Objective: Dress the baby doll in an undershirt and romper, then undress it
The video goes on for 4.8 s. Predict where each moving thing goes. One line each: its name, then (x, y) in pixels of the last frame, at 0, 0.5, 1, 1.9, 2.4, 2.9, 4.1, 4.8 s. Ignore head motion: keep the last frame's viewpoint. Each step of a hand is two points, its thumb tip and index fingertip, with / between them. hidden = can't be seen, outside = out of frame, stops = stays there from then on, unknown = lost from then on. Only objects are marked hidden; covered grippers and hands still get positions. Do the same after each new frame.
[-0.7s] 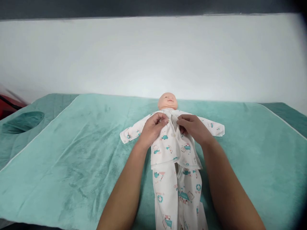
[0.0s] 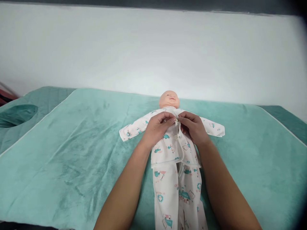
white baby shirt with teal print: (174, 139) (175, 140) (175, 140) (175, 139) (178, 136) (175, 136) (173, 129) (175, 135)
left hand: (176, 120)/(176, 121) (176, 120)/(174, 122) (177, 121)/(174, 123) (174, 120)/(171, 117) (172, 121)/(173, 119) (168, 123)/(168, 122) (169, 130)/(166, 129) (178, 130)/(173, 129)
right hand: (178, 119)/(179, 123) (179, 119)/(179, 122) (173, 126)/(175, 119) (176, 123)/(175, 118) unknown

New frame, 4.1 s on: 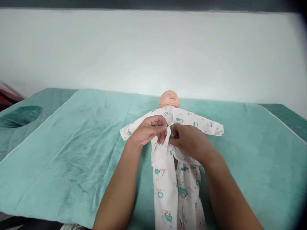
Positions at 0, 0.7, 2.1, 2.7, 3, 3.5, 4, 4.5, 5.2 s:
white baby shirt with teal print: (171, 128) (173, 133) (175, 135) (173, 139) (173, 139) (174, 135) (172, 135) stops
left hand: (167, 129)/(164, 128) (176, 128)/(172, 128) (177, 128)/(174, 127) (176, 128)/(172, 125) (174, 128)/(173, 123) (173, 125)/(170, 121) (173, 125)/(171, 122) (171, 124)/(170, 121) (168, 122)/(168, 120)
right hand: (173, 138)/(178, 140) (177, 125)/(179, 128) (179, 124)/(180, 129) (169, 134)/(177, 127) (171, 134)/(178, 125) (172, 131)/(179, 125) (169, 128)/(176, 125) (171, 128)/(175, 124) (168, 127)/(174, 124)

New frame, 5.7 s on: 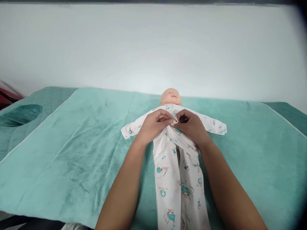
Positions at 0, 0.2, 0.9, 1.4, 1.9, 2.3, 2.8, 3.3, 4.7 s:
white baby shirt with teal print: (175, 132) (174, 131) (174, 132) (175, 131) (174, 132) (176, 125) (177, 126) (177, 132) (177, 132)
left hand: (175, 121)/(173, 118) (173, 120)/(169, 112) (173, 125)/(171, 118) (172, 122)/(174, 117) (173, 121)/(172, 121) (173, 160)/(174, 150) (172, 156)/(173, 150) (158, 145)/(158, 145) (155, 165)/(156, 158)
right hand: (173, 125)/(178, 121) (173, 125)/(178, 121) (175, 125)/(177, 121) (175, 125)/(176, 120) (176, 124)/(179, 125) (182, 152)/(183, 151) (192, 155)/(189, 156) (193, 162)/(190, 165) (200, 162)/(200, 165)

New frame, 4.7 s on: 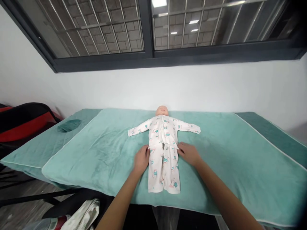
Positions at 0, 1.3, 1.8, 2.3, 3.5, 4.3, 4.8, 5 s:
cream baby romper: (84, 215) hidden (137, 192) (225, 143) (210, 147) stops

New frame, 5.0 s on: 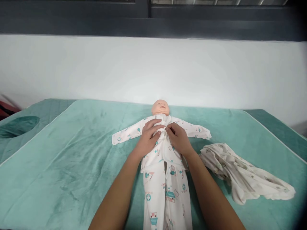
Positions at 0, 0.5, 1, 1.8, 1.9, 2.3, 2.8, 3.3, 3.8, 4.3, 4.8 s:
white baby shirt with teal print: (163, 141) (164, 140) (164, 136) (165, 140) (165, 140) (185, 133) (184, 136) (183, 134) (183, 134) (140, 147) (140, 147)
left hand: (160, 132)/(166, 127) (159, 133)/(165, 129) (163, 139)/(164, 143) (163, 138)/(165, 142) (160, 136)/(162, 140) (123, 123)/(124, 122) (136, 123)/(138, 120) (139, 125)/(140, 122) (135, 126)/(137, 124) stops
right hand: (168, 128)/(168, 133) (170, 127)/(170, 133) (164, 146)/(173, 150) (171, 138)/(173, 141) (172, 137)/(174, 140) (205, 127)/(204, 132) (209, 126)/(207, 127) (185, 129)/(189, 121) (184, 138)/(183, 130) (138, 127)/(137, 126) (140, 130)/(140, 130)

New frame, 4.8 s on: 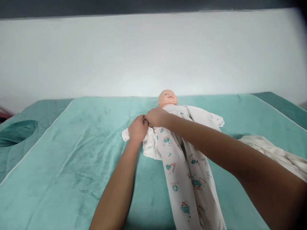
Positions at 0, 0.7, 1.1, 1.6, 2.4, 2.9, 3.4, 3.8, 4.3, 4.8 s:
baby doll: (168, 101) (178, 96) (173, 98) (172, 105) (166, 100) (163, 105) (153, 99) (165, 108) (169, 111) (169, 111)
white baby shirt with teal print: (152, 141) (158, 141) (155, 140) (205, 129) (206, 130) (214, 130) (214, 129) (222, 133) (240, 142) (240, 142)
white baby pants with teal print: (186, 169) (186, 169) (186, 169) (186, 169) (186, 169) (186, 169) (186, 169) (186, 169) (186, 169) (187, 176)
left hand: (145, 120)/(146, 118) (142, 127)/(144, 119) (144, 128)/(141, 124) (140, 129)/(139, 119) (189, 120)/(184, 110) (190, 116)/(190, 113) (181, 107)/(178, 102) (202, 117)/(195, 112) (157, 129)/(156, 127) (164, 143)/(157, 125)
right hand: (150, 124)/(151, 124) (156, 119)/(154, 114) (160, 114)/(156, 110) (205, 114)/(204, 114) (210, 112)/(209, 112) (211, 111)/(211, 112) (219, 110)/(219, 111) (224, 106)/(215, 111) (201, 123)/(196, 117) (188, 130)/(186, 119)

